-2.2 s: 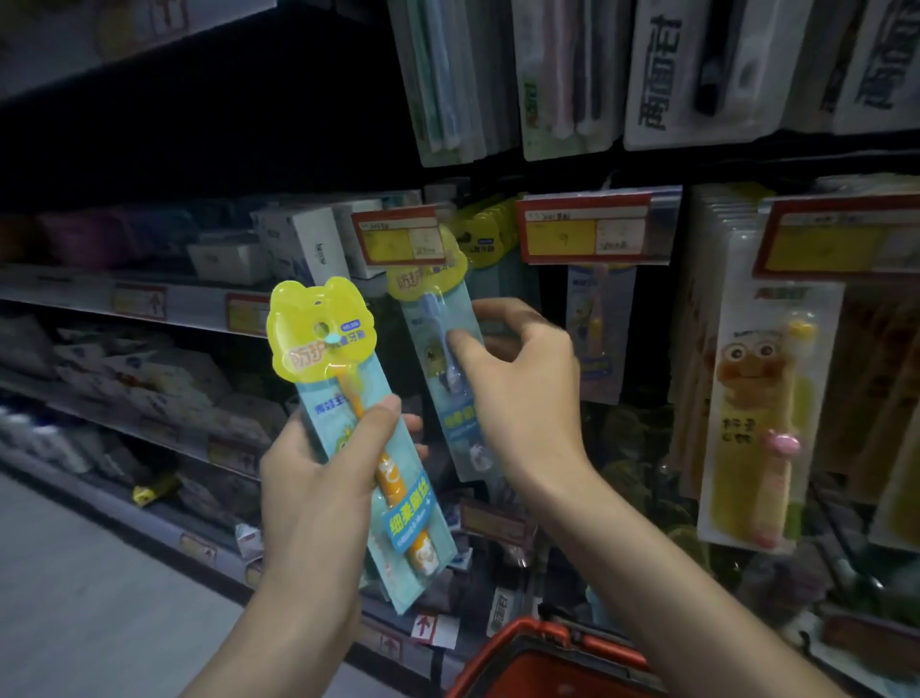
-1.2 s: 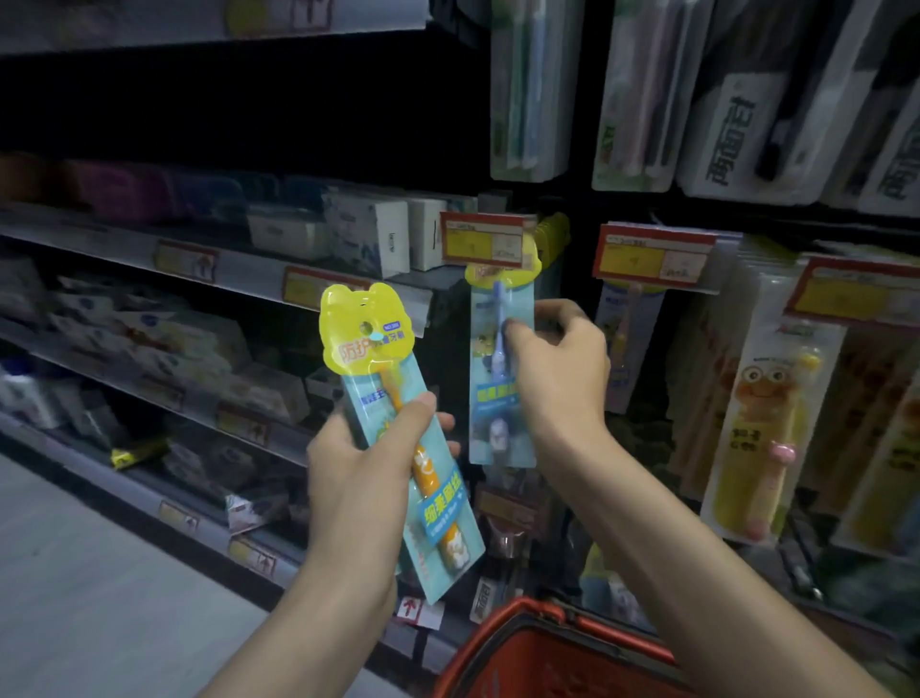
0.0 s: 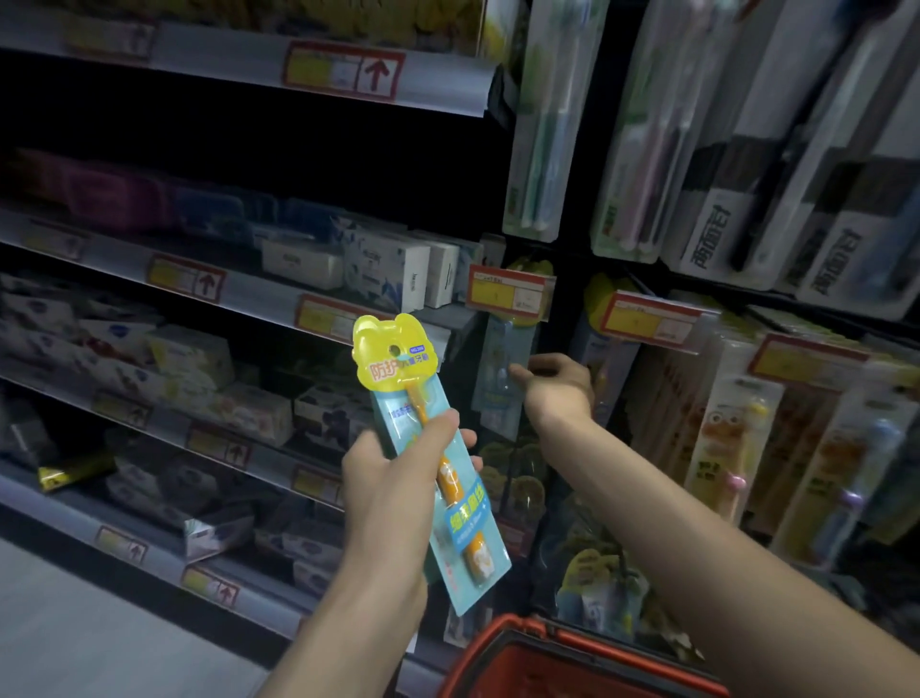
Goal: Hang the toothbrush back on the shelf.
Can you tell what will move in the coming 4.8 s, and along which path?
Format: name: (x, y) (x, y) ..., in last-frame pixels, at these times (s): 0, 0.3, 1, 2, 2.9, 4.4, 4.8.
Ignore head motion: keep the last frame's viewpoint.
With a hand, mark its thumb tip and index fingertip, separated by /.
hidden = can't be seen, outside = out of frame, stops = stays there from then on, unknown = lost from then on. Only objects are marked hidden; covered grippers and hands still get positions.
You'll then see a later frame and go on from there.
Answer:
blue toothbrush in teal pack: (505, 360) (526, 355) (526, 355) hidden hidden hidden hidden
orange toothbrush in teal pack: (437, 463) (496, 488) (580, 562) (516, 396) (507, 370) hidden hidden
teal toothbrush in teal pack: hidden (438, 424) (530, 505) (457, 500) (472, 508) (506, 422) (492, 398)
left hand: (458, 411)/(448, 414) (526, 447)/(515, 444) (622, 531)/(603, 525) (461, 452)/(483, 463) (467, 457)/(502, 470) (489, 438)/(498, 440) (474, 437)/(476, 423)
right hand: (513, 362)/(527, 360) (547, 424)/(545, 414) (605, 561)/(597, 532) (522, 381)/(534, 365) (514, 372)/(517, 376) (518, 372)/(510, 368) (506, 354)/(505, 349)

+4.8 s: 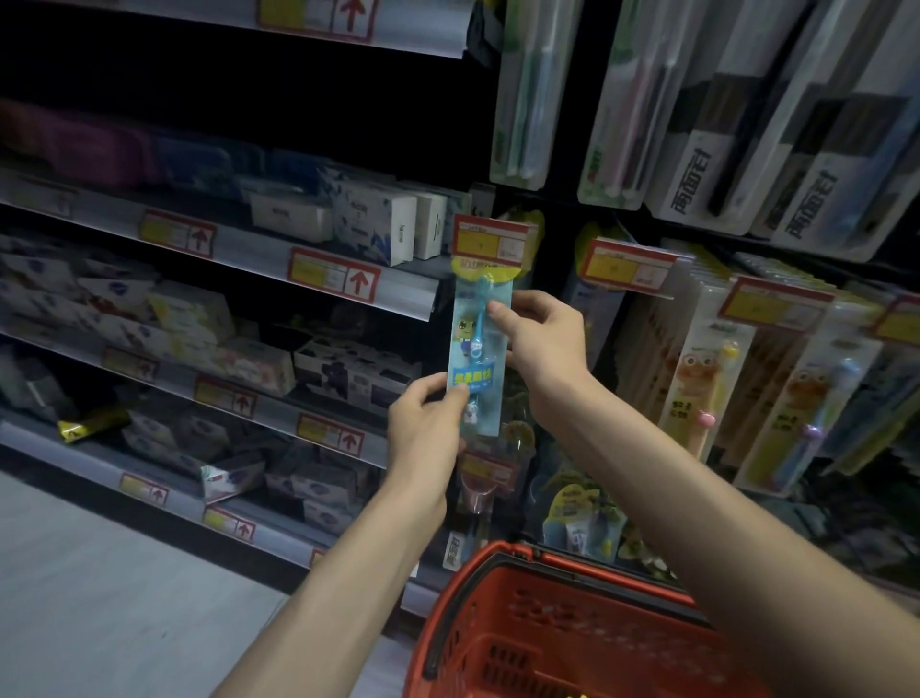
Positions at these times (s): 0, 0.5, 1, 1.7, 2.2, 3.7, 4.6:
left hand: (462, 381)/(464, 369) (464, 383)/(470, 362) (449, 389)/(461, 372) (451, 391)/(460, 374) (468, 369)/(466, 368) (480, 384)/(477, 377) (482, 371)/(477, 367)

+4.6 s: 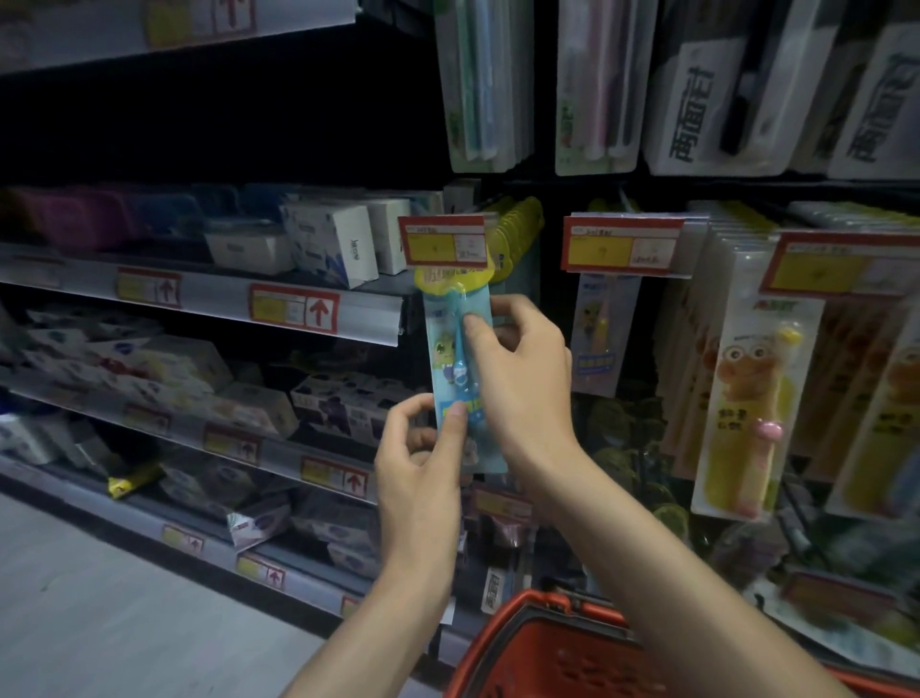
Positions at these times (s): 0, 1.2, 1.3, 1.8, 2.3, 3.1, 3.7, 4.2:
teal toothbrush in teal pack: (460, 363) (468, 351) (467, 355) (495, 386) (476, 374) (477, 343) (480, 329) (474, 359)
red and yellow price tag holder: (446, 242) (446, 242) (446, 242) (446, 242) (464, 220) (447, 190) (446, 196) (435, 228)
left hand: (457, 400)/(453, 394) (418, 388)/(427, 396) (422, 393)/(431, 401) (442, 376)/(435, 360) (434, 230)/(444, 203) (432, 193)/(400, 160) (426, 198)/(397, 174) (404, 245)/(370, 206)
right hand: (472, 308)/(464, 307) (450, 321)/(445, 343) (445, 322)/(445, 346) (501, 347)/(492, 347) (503, 332)/(494, 333) (480, 303)/(468, 306) (484, 316)/(489, 335) (501, 386)/(514, 373)

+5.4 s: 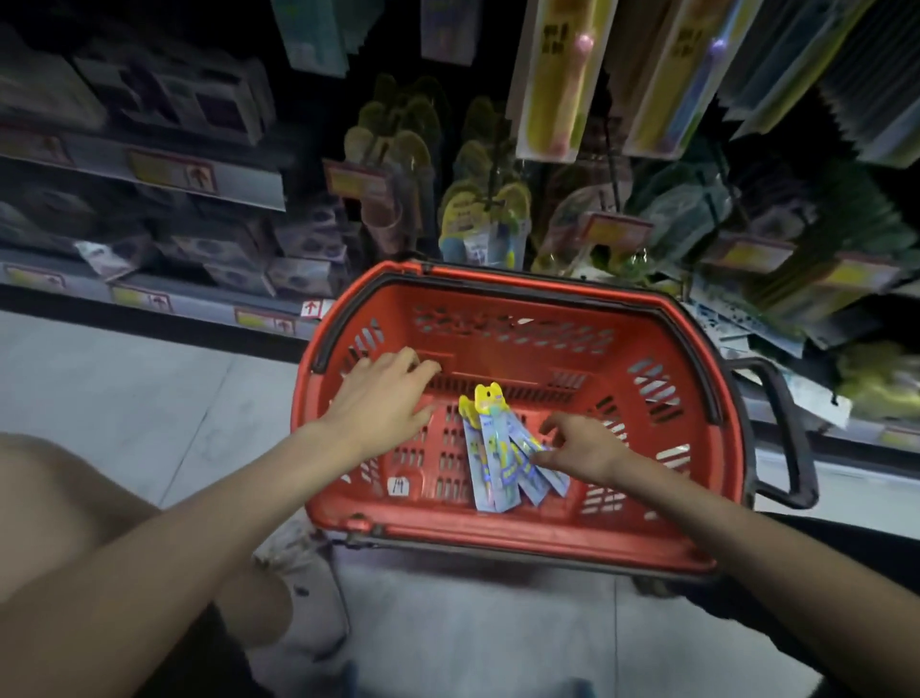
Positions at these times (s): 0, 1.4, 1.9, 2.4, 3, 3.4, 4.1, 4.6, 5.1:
pink toothbrush in blue pack: hidden (486, 479) (486, 479) (486, 479) (486, 479) (486, 479) (482, 450) (497, 441) (558, 324)
blue-yellow toothbrush in blue pack: (535, 458) (575, 442) (526, 423) (557, 410) (571, 394) (527, 386) (423, 373) (420, 366) (447, 317)
bunch of toothbrush packs with green brush: (493, 449) (526, 404) (489, 366) (492, 357) (465, 353) (486, 373) (389, 367) (386, 351) (393, 306)
left hand: (436, 407)/(435, 362) (457, 394)/(447, 380) (482, 317)/(524, 326) (518, 334)/(536, 347) (519, 356)/(515, 337) (548, 381)/(553, 370) (442, 366)/(435, 367) (437, 342)/(449, 343) (469, 289)/(466, 290)
right hand: (530, 461)/(545, 440) (502, 411)/(511, 400) (476, 315)/(457, 305) (499, 304)/(506, 327) (529, 317)/(529, 326) (514, 315)/(497, 309) (474, 438)/(490, 444) (467, 458)/(490, 441) (520, 313)/(537, 302)

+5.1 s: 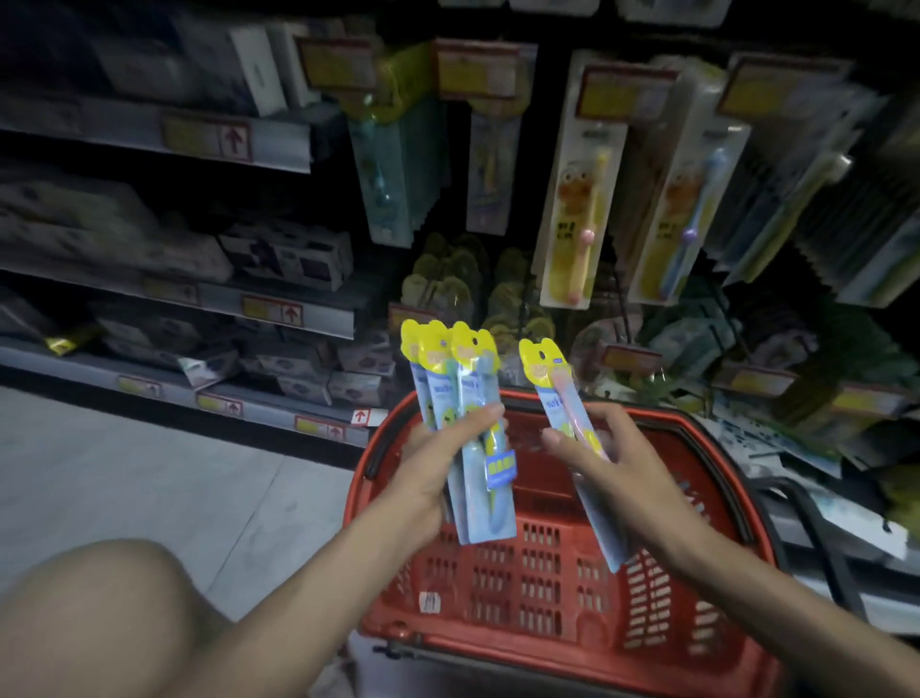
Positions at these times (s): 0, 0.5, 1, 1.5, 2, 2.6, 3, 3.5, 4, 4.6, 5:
pink toothbrush in blue pack: (575, 446) (517, 346) (431, 288) (431, 237) (485, 214) (506, 244) (507, 235) (484, 194) (487, 185) (488, 160) (474, 147)
blue-yellow toothbrush in blue pack: (484, 435) (482, 352) (420, 306) (389, 259) (387, 206) (413, 99) (392, 46) (395, 28) (396, 31) (404, 60) (406, 103)
bunch of toothbrush packs with green brush: (441, 425) (442, 335) (385, 280) (355, 231) (340, 179) (343, 55) outside outside outside (328, 14) (340, 61)
red and yellow price tag holder: (482, 72) (482, 72) (482, 72) (482, 72) (482, 72) (487, 70) (486, 15) (485, 9) (486, 12) (480, 16) (477, 47)
left hand: (503, 413)/(500, 412) (491, 321)/(496, 323) (424, 270)/(427, 269) (402, 239)/(396, 233) (391, 191)/(402, 175) (420, 72)/(426, 52) (412, 9)/(422, 9) outside outside (410, 31)/(425, 29) (418, 73)/(425, 74)
right hand: (545, 434)/(560, 424) (511, 329)/(496, 334) (445, 277)/(436, 274) (461, 239)/(465, 230) (502, 224)/(498, 204) (501, 249)/(497, 231) (501, 232)/(518, 208) (483, 168)/(495, 171) (487, 156)/(500, 156) (463, 246)/(494, 206) (487, 142)/(467, 127)

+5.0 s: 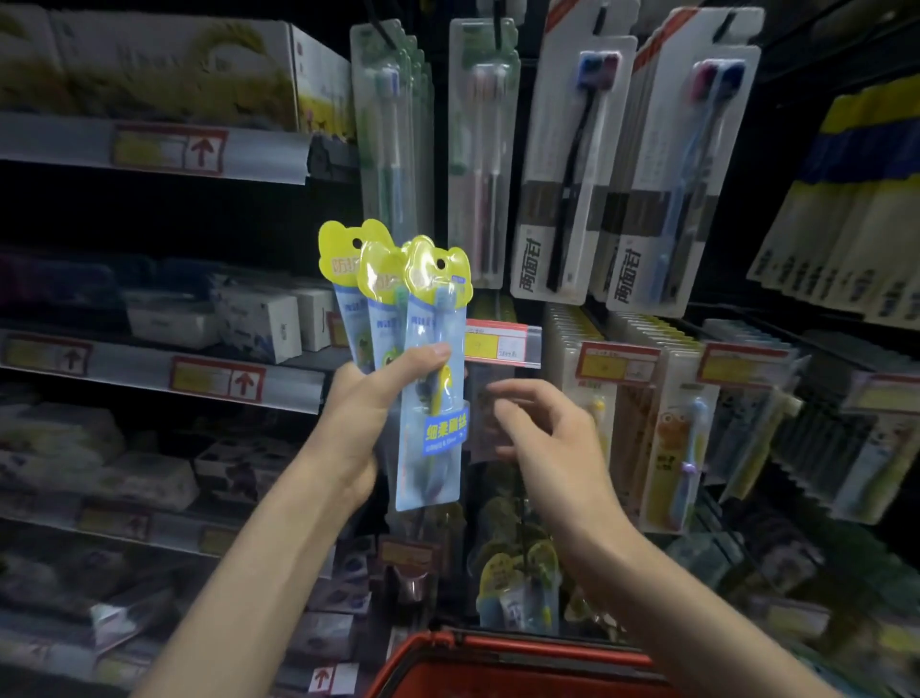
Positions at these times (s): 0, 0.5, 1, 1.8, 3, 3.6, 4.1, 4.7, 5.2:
blue-yellow toothbrush in blue pack: (433, 374) (439, 387) (482, 424) (585, 548) (505, 441) (500, 421) (494, 412) (500, 404) (500, 404)
bunch of toothbrush packs with green brush: (375, 343) (374, 359) (417, 423) (423, 395) (398, 311) (393, 307) (397, 307) (416, 328) (425, 437)
red and yellow price tag holder: (499, 344) (499, 344) (499, 344) (499, 344) (506, 313) (504, 314) (504, 314) (502, 328) (508, 348)
left hand: (448, 355)/(449, 349) (451, 363)/(454, 347) (455, 392)/(472, 383) (458, 390)/(459, 369) (438, 286)/(446, 283) (427, 279)/(444, 285) (435, 289)/(444, 284) (456, 327)/(457, 313) (459, 422)/(463, 410)
right hand: (504, 402)/(487, 391) (431, 401)/(456, 366) (477, 430)/(470, 401) (576, 574)/(585, 531) (488, 450)/(518, 428) (486, 435)/(512, 409) (485, 413)/(503, 394) (521, 516)/(516, 477) (623, 579)/(600, 557)

